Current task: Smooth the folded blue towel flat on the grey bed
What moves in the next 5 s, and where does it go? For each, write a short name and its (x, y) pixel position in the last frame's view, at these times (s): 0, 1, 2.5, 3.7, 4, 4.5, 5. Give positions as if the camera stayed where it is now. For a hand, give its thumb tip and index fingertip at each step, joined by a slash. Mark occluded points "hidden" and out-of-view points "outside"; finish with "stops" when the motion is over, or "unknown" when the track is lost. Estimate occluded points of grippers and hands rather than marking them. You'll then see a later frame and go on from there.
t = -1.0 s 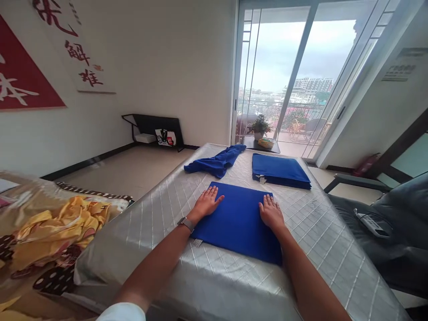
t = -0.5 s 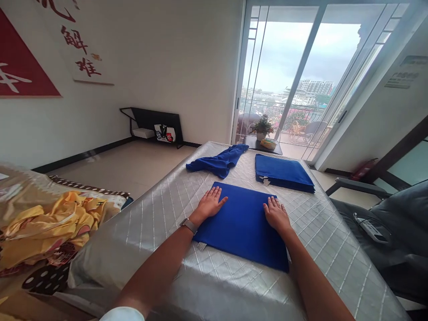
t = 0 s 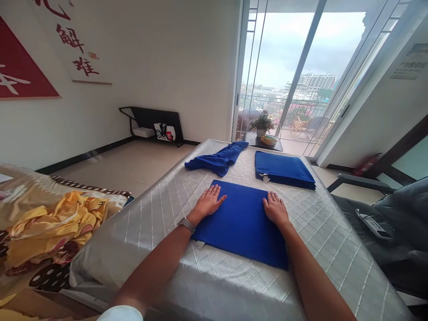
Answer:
left hand: (226, 197)/(220, 187) (269, 202)/(265, 193) (228, 188)/(222, 181) (228, 189)/(222, 181) (228, 189)/(222, 181) (228, 187)/(222, 181) (278, 202)/(273, 194)

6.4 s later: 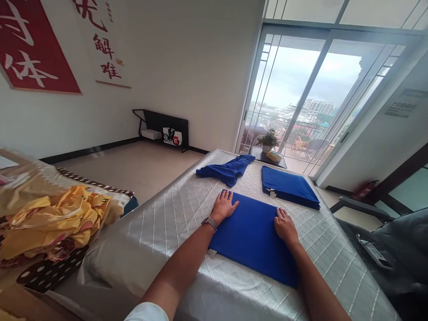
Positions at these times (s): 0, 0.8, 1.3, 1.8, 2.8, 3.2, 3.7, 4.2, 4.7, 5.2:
folded blue towel: (253, 234) (251, 233) (246, 230) (247, 231) (249, 229) (249, 229) (248, 228) (249, 228) (251, 228) (253, 229)
right hand: (277, 217)/(278, 209) (272, 223)/(276, 215) (273, 226)/(274, 216) (273, 224)/(276, 215) (272, 233)/(276, 223) (272, 239)/(277, 228) (274, 241)/(277, 229) (274, 240)/(278, 228) (276, 266)/(279, 249) (278, 270)/(276, 251)

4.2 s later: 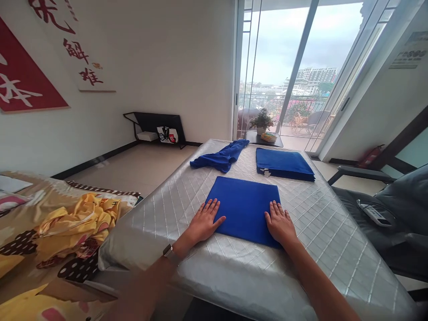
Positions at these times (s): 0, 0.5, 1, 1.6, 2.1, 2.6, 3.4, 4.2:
left hand: (223, 218)/(220, 202) (224, 218)/(220, 202) (277, 243)/(276, 220) (220, 223)/(217, 206) (223, 227)/(216, 206) unknown
right hand: (267, 213)/(271, 203) (269, 235)/(272, 221) (271, 238)/(270, 223) (270, 236)/(273, 222) (270, 236)/(273, 221) (268, 215)/(271, 204) (270, 209)/(271, 198) (269, 207)/(272, 198)

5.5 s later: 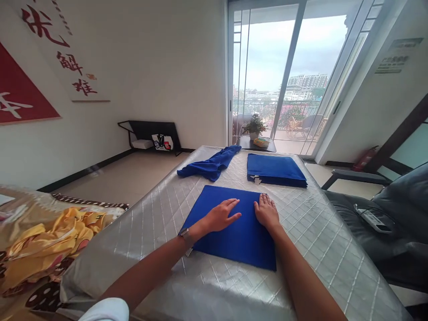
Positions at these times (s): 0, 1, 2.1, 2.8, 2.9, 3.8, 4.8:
left hand: (241, 214)/(241, 200) (266, 201)/(257, 187) (221, 194)/(215, 183) (254, 200)/(250, 189) (267, 204)/(263, 193) (232, 196)/(226, 187) (220, 193)/(214, 185)

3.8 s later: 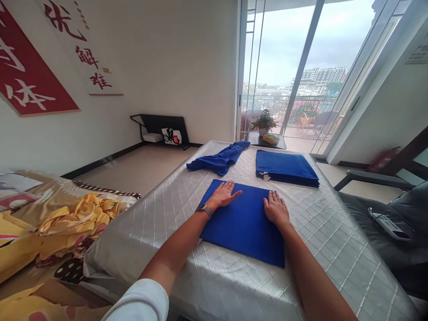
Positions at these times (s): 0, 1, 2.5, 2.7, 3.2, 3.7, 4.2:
left hand: (240, 192)/(235, 183) (229, 188)/(223, 180) (242, 205)/(236, 193) (220, 201)/(214, 191) (217, 202)/(212, 191) (222, 205)/(217, 191) (276, 255)/(275, 227)

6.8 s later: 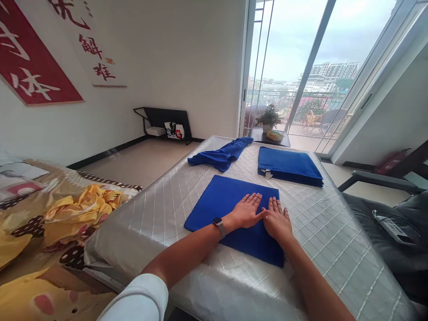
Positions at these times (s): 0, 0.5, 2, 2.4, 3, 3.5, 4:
left hand: (267, 211)/(262, 197) (222, 187)/(214, 179) (231, 188)/(222, 179) (281, 199)/(278, 191) (235, 185)/(230, 178) (228, 181)/(223, 175) (229, 181)/(222, 175)

